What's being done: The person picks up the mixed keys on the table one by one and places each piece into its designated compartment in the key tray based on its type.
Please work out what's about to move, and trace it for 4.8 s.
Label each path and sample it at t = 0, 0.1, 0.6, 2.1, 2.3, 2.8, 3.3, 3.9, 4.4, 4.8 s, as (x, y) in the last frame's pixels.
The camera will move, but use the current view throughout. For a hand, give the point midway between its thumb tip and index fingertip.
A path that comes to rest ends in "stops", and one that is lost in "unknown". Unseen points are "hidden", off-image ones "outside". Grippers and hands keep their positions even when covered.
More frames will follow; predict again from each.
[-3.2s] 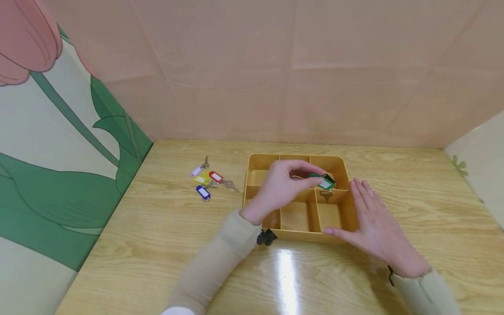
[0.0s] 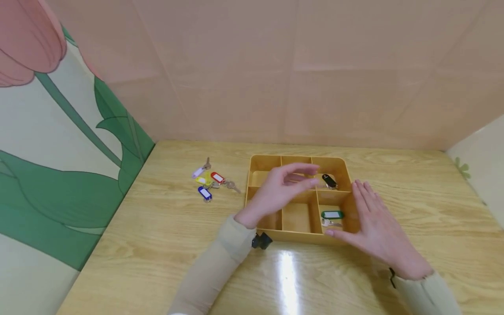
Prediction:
left hand: (328, 176) (323, 174) (304, 169) (257, 168) (251, 168) (244, 169) (231, 168) (220, 169) (215, 170) (213, 171)

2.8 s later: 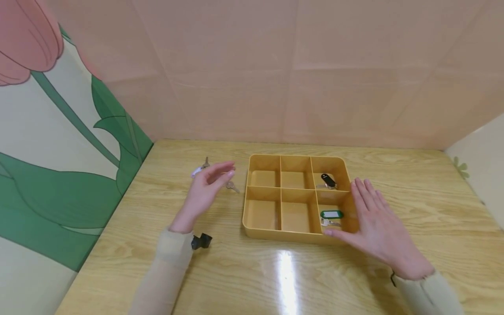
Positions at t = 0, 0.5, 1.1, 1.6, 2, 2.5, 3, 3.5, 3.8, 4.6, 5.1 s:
left hand: (242, 168) (230, 168) (219, 169) (213, 170) (211, 171) (212, 177) (212, 185) (215, 189) (216, 191) (214, 190) (214, 196)

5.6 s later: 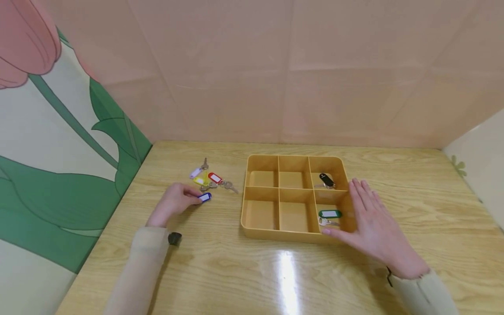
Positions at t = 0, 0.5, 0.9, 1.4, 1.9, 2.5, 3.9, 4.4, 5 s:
key with blue tag: (205, 197) (207, 191) (206, 187) (207, 182) (208, 178) (211, 176) (227, 166) (234, 161) (245, 156)
left hand: (211, 198) (211, 190) (211, 184) (214, 177) (214, 172) (217, 170) (232, 160) (240, 155) (250, 149)

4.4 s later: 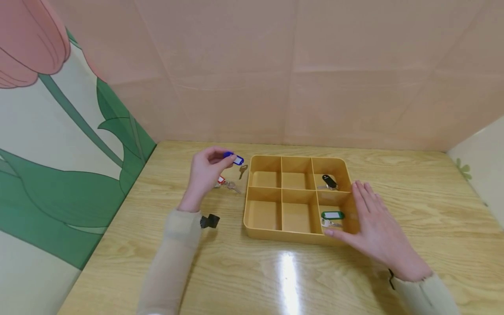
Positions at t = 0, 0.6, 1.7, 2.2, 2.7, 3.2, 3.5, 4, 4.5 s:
key with blue tag: (238, 161) (249, 156) (267, 157) (271, 159) (275, 158) (281, 156) (285, 154) (292, 152) (297, 153)
left hand: (243, 155) (253, 150) (272, 149) (277, 152) (280, 152) (287, 148) (292, 146) (300, 144) (306, 144)

